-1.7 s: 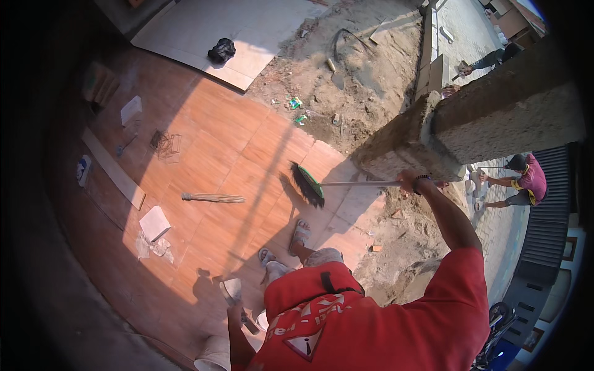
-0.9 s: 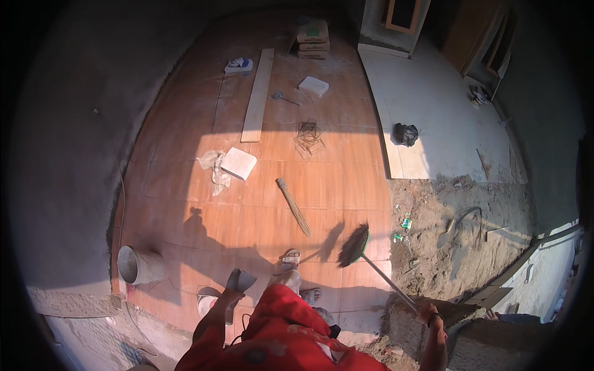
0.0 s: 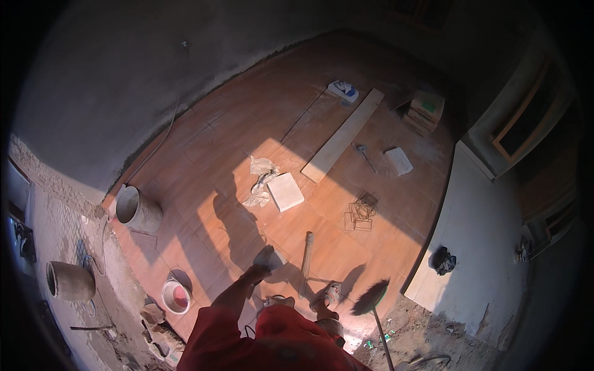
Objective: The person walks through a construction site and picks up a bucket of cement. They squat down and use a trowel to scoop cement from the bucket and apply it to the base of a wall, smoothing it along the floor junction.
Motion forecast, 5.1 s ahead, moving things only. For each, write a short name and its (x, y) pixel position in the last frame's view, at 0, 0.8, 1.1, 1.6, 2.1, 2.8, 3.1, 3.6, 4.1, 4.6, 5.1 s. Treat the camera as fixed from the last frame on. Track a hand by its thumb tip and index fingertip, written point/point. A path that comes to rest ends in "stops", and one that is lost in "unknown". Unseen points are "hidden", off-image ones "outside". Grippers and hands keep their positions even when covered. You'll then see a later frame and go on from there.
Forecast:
green broom with long handle: (380, 326) (400, 258) (406, 271) (434, 258) (458, 218) (476, 172) (480, 158) (475, 128) (468, 111) (459, 113) (460, 124)
wide-bladed metal scraper: (266, 265) (256, 293) (243, 226) (308, 190) (367, 190) (406, 149) (413, 156) (429, 151) (425, 124) (443, 132) (449, 122)
left hand: (265, 279)/(267, 269) (267, 288)/(262, 280) (247, 233)/(246, 228) (312, 198)/(309, 199) (373, 198)/(367, 200) (412, 156)/(409, 159) (418, 161)/(417, 163) (435, 154)/(433, 158) (429, 125)/(428, 129) (447, 133)/(448, 138) (452, 122)/(453, 126)
right hand: (394, 352)/(394, 353) (433, 278)/(436, 281) (433, 296)/(435, 298) (459, 279)/(459, 279) (479, 240)/(480, 238) (495, 184)/(493, 182) (496, 166)/(494, 165) (488, 130)/(486, 132) (479, 112)/(479, 113) (474, 117)/(473, 117) (472, 123)/(471, 123)

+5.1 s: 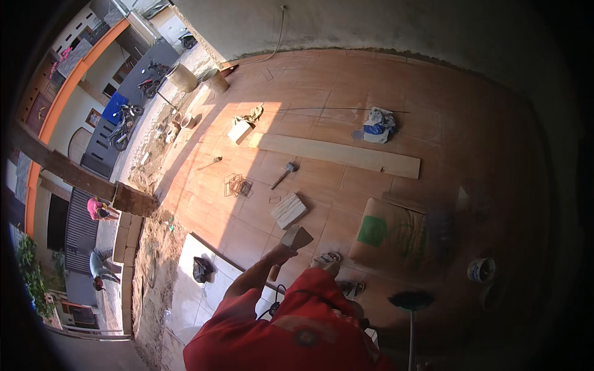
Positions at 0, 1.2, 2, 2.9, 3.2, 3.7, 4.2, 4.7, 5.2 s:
green broom with long handle: (412, 336) hidden hidden hidden (426, 295) (426, 295) hidden hidden hidden
wide-bladed metal scraper: (292, 243) (240, 164) (343, 117) (386, 158) (394, 155) (417, 171) (425, 161) hidden hidden
pointed cement trowel: hidden (250, 176) (286, 143) (261, 182) (250, 201) (270, 182) (288, 160) (320, 93) (357, 84)
left hand: (297, 253)/(291, 255) (258, 180)/(267, 185) (290, 150)/(294, 148) (260, 183)/(259, 185) (250, 204)/(247, 206) (267, 182)/(264, 189) (287, 166)/(287, 168) (323, 100)/(324, 100) (265, 146)/(262, 149)
right hand: (413, 363)/(416, 363) (282, 191)/(285, 194) (350, 146)/(349, 151) (382, 183)/(381, 186) (387, 181)/(386, 182) (410, 186)/(410, 191) (380, 188)/(379, 191) (328, 113)/(324, 114) (357, 95)/(359, 97)

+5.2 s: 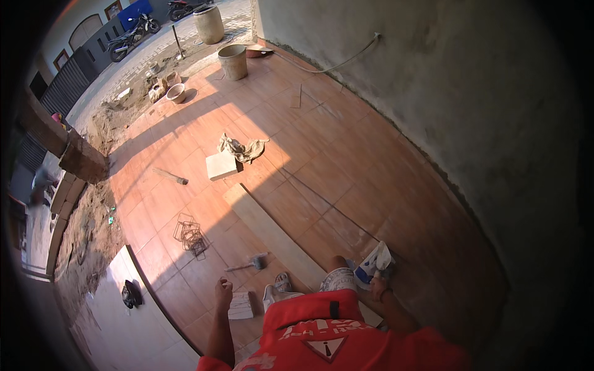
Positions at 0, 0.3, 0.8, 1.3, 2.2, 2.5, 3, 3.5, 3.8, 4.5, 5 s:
pointed cement trowel: (381, 263) (394, 266) (378, 152) (348, 131) (290, 57) (257, 45) (233, 57) (219, 40) (218, 43) (199, 35) (190, 31)
left hand: (231, 285)/(226, 279) (240, 265)/(237, 262) (267, 203)/(267, 209) (258, 155)/(258, 159) (247, 121)/(253, 123) (247, 124)/(243, 128) (169, 98)/(171, 101) (179, 83)/(181, 85) (166, 80)/(168, 83) (156, 67)/(157, 69) (168, 62)/(169, 63)
right hand: (370, 279)/(370, 281) (382, 275)/(383, 278) (377, 172)/(378, 173) (350, 143)/(352, 145) (283, 60)/(285, 61) (259, 52)/(261, 53) (239, 58)/(240, 59) (221, 43)/(222, 44) (218, 46)/(219, 47) (204, 42)/(206, 44) (191, 32)/(193, 32)

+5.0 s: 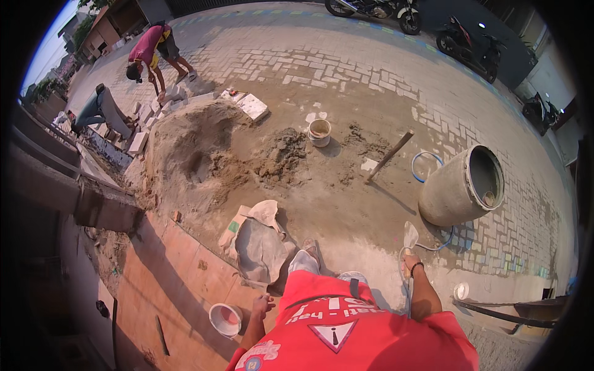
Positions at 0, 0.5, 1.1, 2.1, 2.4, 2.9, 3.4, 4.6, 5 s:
pointed cement trowel: (409, 244) (380, 202) (363, 76) hidden hidden hidden hidden hidden (163, 34)
left hand: (267, 295)/(270, 296) (264, 197)/(267, 201) (291, 157)/(294, 159) (261, 36)/(262, 37) (264, 59)/(265, 60) (248, 52)/(250, 54) (221, 29)/(222, 31) (180, 44)/(181, 45) (177, 50)/(177, 52)
right hand: (402, 259)/(402, 262) (379, 216)/(379, 219) (366, 85)/(367, 86) (314, 39)/(316, 40) (305, 21)/(307, 23) (277, 14)/(278, 15) (255, 12)/(256, 13) (193, 23)/(194, 23) (167, 34)/(168, 34)

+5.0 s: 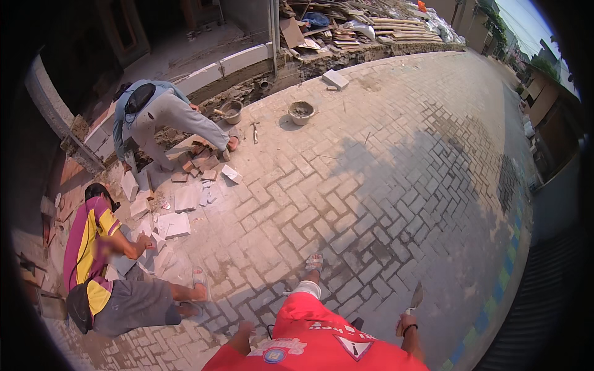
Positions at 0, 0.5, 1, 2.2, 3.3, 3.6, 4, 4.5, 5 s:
pointed cement trowel: (415, 301) (419, 212) (410, 137) (400, 117) (353, 123) (279, 175) (225, 257) (177, 355) (149, 348)
small bucket of cement mortar: (301, 112) (301, 112) (301, 112) (300, 112) (360, 269) (383, 289) (367, 300) outside outside
left hand: (254, 327)/(253, 326) (302, 166)/(303, 167) (306, 137)/(307, 140) (304, 113)/(302, 118) (365, 275)/(366, 270) (393, 293)/(391, 290) (378, 313)/(375, 312) outside outside
right hand: (399, 315)/(398, 318) (379, 252)/(381, 256) (407, 147)/(408, 149) (395, 121)/(398, 123) (359, 134)/(363, 134) (295, 171)/(298, 171) (239, 249)/(239, 244) (186, 354)/(186, 349) (157, 351)/(159, 349)

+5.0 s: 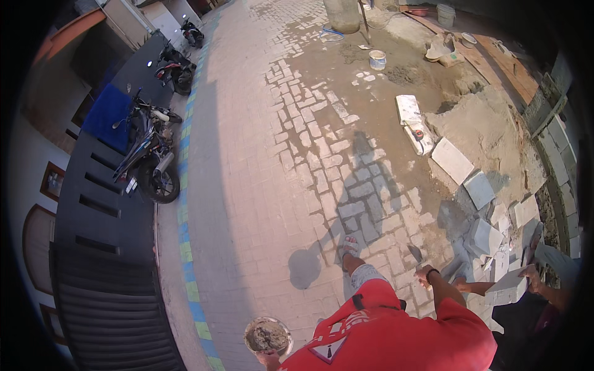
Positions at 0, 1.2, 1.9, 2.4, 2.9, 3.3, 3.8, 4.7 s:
pointed cement trowel: (417, 257) (420, 152) (429, 76) (412, 50) (436, 53) (446, 26) (441, 31) (494, 28)
small bucket of cement mortar: (268, 338) (296, 97) (333, 38) outside outside outside outside outside
left hand: (253, 348)/(258, 349) (270, 121)/(274, 123) (308, 55)/(312, 56) (347, 17)/(347, 17) (381, 2)/(381, 1) outside outside outside
right hand: (415, 276)/(417, 279) (408, 157)/(412, 161) (422, 81)/(422, 82) (407, 51)/(408, 51) (428, 51)/(429, 55) (445, 26)/(441, 27) (433, 27)/(434, 29) (489, 26)/(488, 26)

